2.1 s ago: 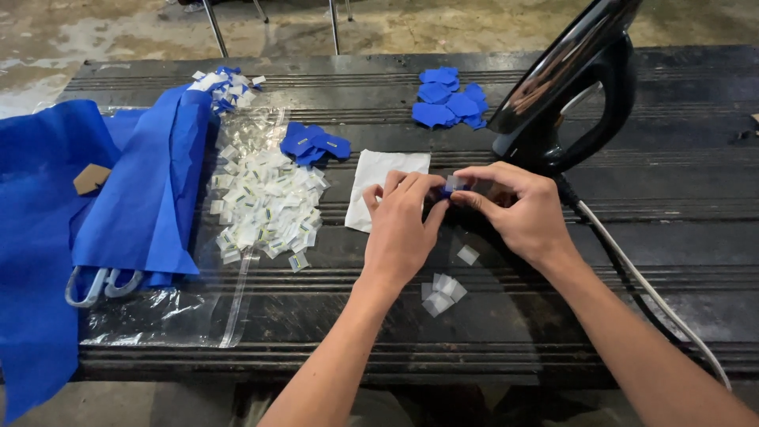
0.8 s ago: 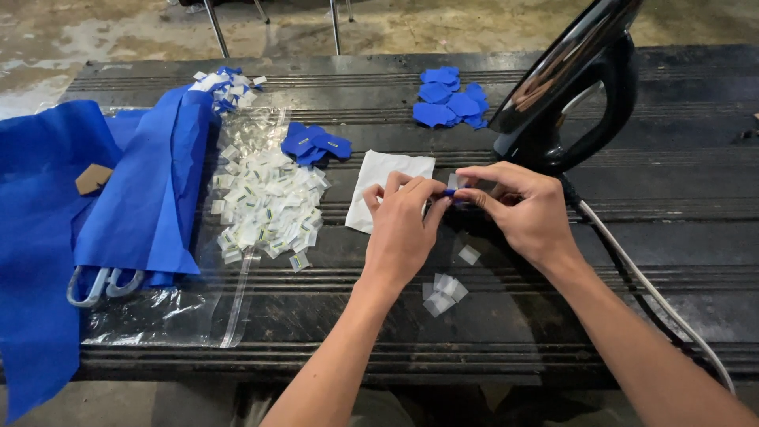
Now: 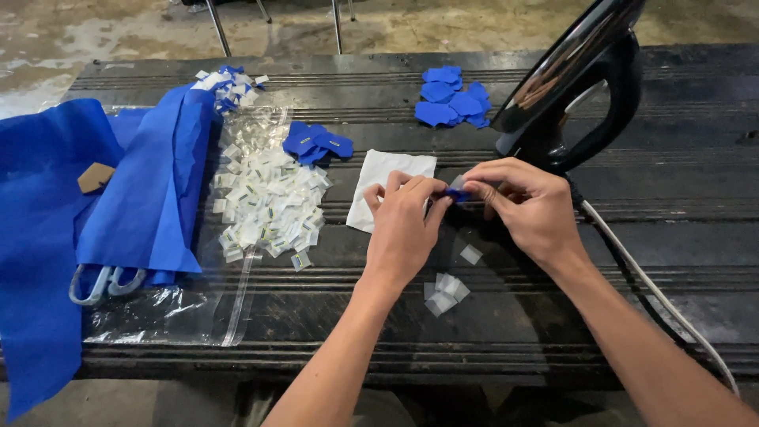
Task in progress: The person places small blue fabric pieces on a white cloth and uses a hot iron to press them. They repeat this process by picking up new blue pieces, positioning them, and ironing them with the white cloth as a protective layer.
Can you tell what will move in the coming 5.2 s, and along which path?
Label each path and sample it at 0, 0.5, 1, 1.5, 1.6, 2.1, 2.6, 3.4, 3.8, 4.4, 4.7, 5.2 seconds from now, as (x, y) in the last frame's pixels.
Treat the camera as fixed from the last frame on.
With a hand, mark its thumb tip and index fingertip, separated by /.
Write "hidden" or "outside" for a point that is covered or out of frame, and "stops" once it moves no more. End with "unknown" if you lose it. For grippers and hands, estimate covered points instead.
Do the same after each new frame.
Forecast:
white pressing cloth: (390, 187) (390, 187) (390, 187) (390, 187) (390, 187) (390, 187) (390, 187) (391, 189) (390, 191) (391, 190) (391, 191) (430, 193)
small blue fabric piece: (457, 195) (453, 183) (447, 180) (436, 169) (439, 171) (451, 178) (449, 175) (447, 180) (444, 180) (441, 179) (439, 180) hidden
translucent backing film square: (459, 183) (478, 209) (454, 234) (454, 234) (460, 254) (465, 262) stops
left hand: (446, 200)/(448, 192) (441, 191)/(444, 186) (437, 187)/(442, 179) (426, 179)/(429, 170) (428, 181)/(433, 172) (441, 188)/(443, 177) (440, 189)/(444, 173) (410, 189)/(406, 178) (410, 186)/(408, 183) (418, 186)/(399, 171) (415, 185)/(400, 176) (456, 183)/(438, 173)
right hand: (467, 180)/(462, 174) (475, 200)/(476, 211) (468, 220)/(464, 218) (453, 224)/(452, 213) (453, 243)/(452, 217) (475, 162)/(464, 182) (468, 177)/(460, 178) (458, 186)/(460, 170) (456, 183)/(449, 173) (455, 188)/(453, 171) (448, 187)/(448, 169) (485, 163)/(473, 156)

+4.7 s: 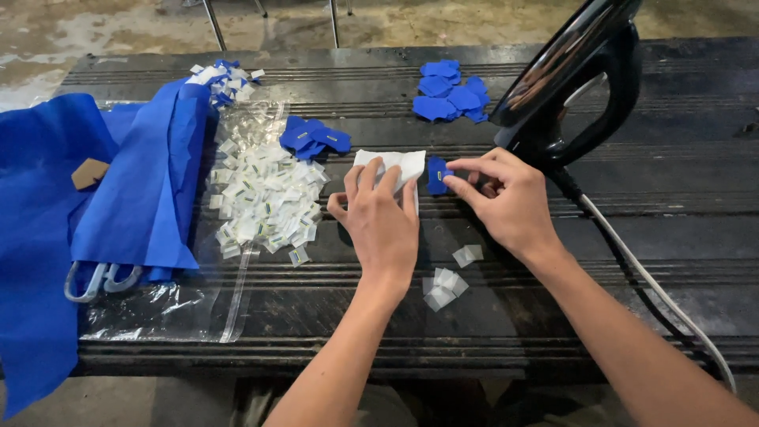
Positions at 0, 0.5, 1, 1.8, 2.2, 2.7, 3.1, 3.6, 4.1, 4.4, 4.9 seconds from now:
black clothes iron: (570, 85) (570, 85) (570, 85) (570, 85) (569, 83) (523, 161) (549, 179) (547, 177) (539, 144) (551, 90) (576, 86)
white pressing cloth: (389, 186) (429, 188) (425, 191) stops
left hand: (413, 180)/(398, 171) (455, 178)/(437, 168) (423, 183)/(419, 175) (412, 176)/(406, 158) (408, 174)/(404, 158) (376, 191)/(384, 164) (381, 189)/(389, 167) (386, 186)/(395, 169) (386, 187)/(394, 171) (423, 188)/(424, 169) (439, 203)/(435, 179)
right hand: (447, 182)/(447, 164) (484, 158)/(472, 151) (446, 185)/(447, 176) (599, 87)/(662, 126) (604, 66)/(616, 84) (498, 115)/(542, 118) (501, 147)/(546, 139) (500, 149)/(547, 140) (526, 99)/(566, 114) (598, 36)/(604, 75) (645, 64)/(631, 71)

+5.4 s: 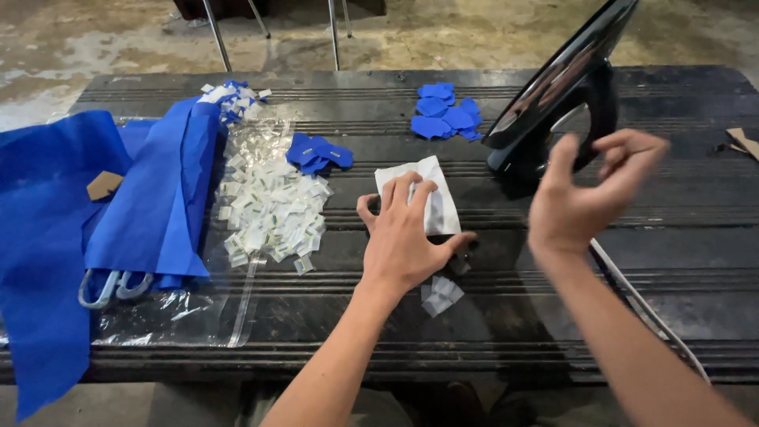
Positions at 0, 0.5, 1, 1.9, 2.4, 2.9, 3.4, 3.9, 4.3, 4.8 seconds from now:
white pressing cloth: (417, 197) (422, 193) (419, 181) (416, 180) (415, 181) (415, 179) (388, 177) (378, 191) stops
translucent backing film square: (454, 247) (440, 233) (435, 206) (467, 258) (486, 288) stops
left hand: (474, 237)/(436, 193) (439, 222)/(429, 183) (429, 193)/(429, 195) (422, 189)/(424, 190) (422, 188)/(424, 187) (421, 187)/(423, 191) (405, 188)/(412, 176) (407, 193)/(406, 201) (439, 206)/(438, 181) (433, 200)/(429, 176)
right hand: (577, 144)/(601, 147) (486, 198)/(487, 192) (469, 198)/(458, 195) (437, 224)/(436, 227) (473, 197)/(456, 199) (459, 203)/(446, 196) (458, 204)/(446, 199) (447, 202)/(445, 188) stops

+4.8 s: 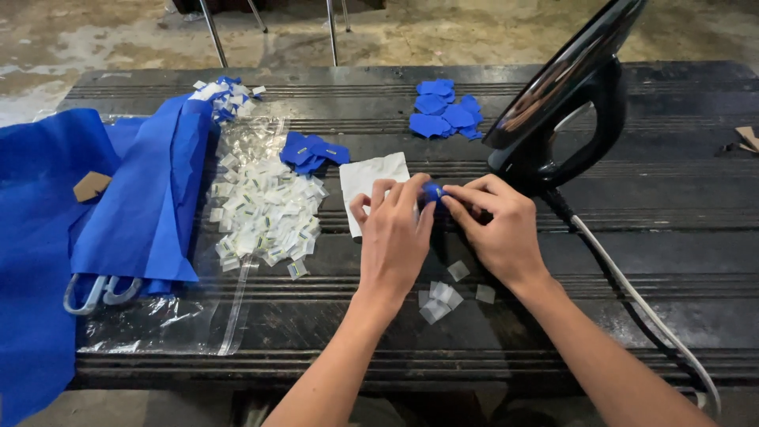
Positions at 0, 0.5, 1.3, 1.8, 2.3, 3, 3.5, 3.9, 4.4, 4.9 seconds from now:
small blue fabric piece: (432, 193) (422, 180) (326, 149) (336, 149) stops
left hand: (431, 202)/(428, 177) (412, 191)/(416, 179) (332, 151)/(331, 152) (423, 162)/(440, 119) (435, 146)/(435, 141) (457, 122)/(465, 105) (414, 105)/(427, 84) (414, 159)/(406, 146) (413, 151)/(417, 127) (421, 151)/(420, 156)
right hand: (445, 198)/(443, 187) (444, 197)/(441, 186) (473, 182)/(463, 180) (475, 181)/(466, 178) (475, 180)/(465, 179) (473, 175)/(460, 178) (476, 179)/(464, 182) (441, 195)/(455, 164) (440, 194)/(447, 173) (438, 195)/(446, 172)

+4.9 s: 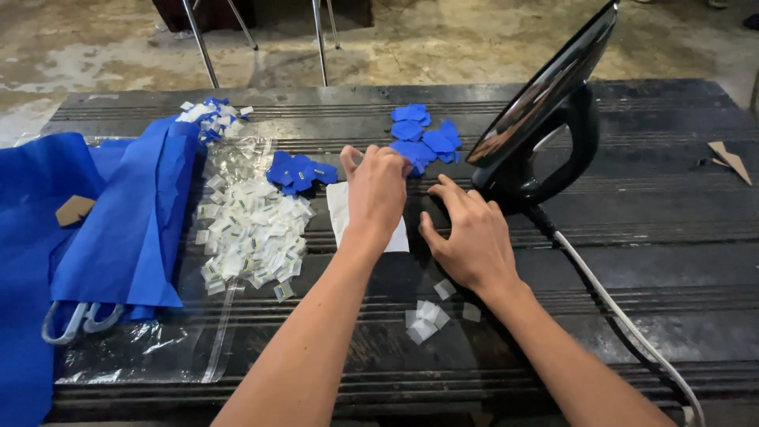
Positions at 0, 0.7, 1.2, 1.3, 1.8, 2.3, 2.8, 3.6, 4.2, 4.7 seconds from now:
small blue fabric piece: (409, 164) (409, 191) (422, 203) (423, 208) (428, 220) (419, 218) stops
left hand: (407, 171)/(405, 175) (404, 182)/(403, 174) (417, 205)/(410, 186) (420, 214)/(414, 190) (387, 225)/(387, 211) (386, 220)/(388, 206) (373, 216)/(375, 211) (321, 218)/(312, 224) (320, 215)/(314, 225) (329, 176)/(331, 188)
right hand: (423, 215)/(430, 192) (443, 196)/(438, 188) (430, 214)/(436, 205) (441, 210)/(441, 204) (436, 204)/(424, 190) (424, 220)/(422, 209) (425, 215)/(424, 211) (434, 212)/(425, 209) stops

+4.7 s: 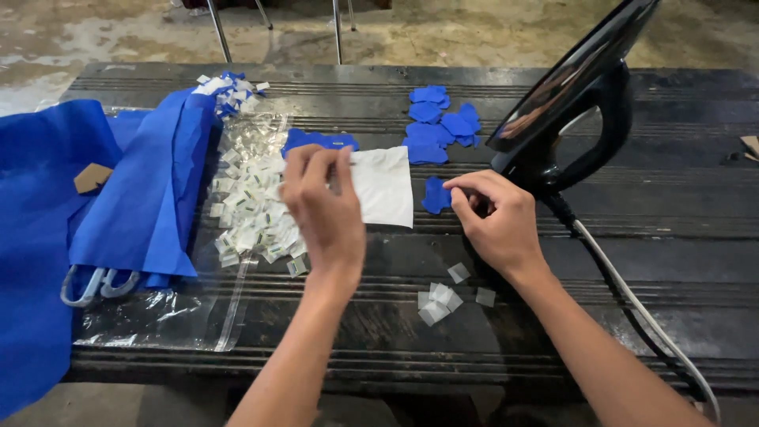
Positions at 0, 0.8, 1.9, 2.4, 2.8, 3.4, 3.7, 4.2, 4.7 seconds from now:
left hand: (348, 149)/(349, 163) (440, 179)/(444, 178) (436, 185)/(430, 154) (428, 205)/(428, 187) stops
right hand: (452, 188)/(445, 186) (451, 181)/(450, 187) (439, 196)/(439, 186) stops

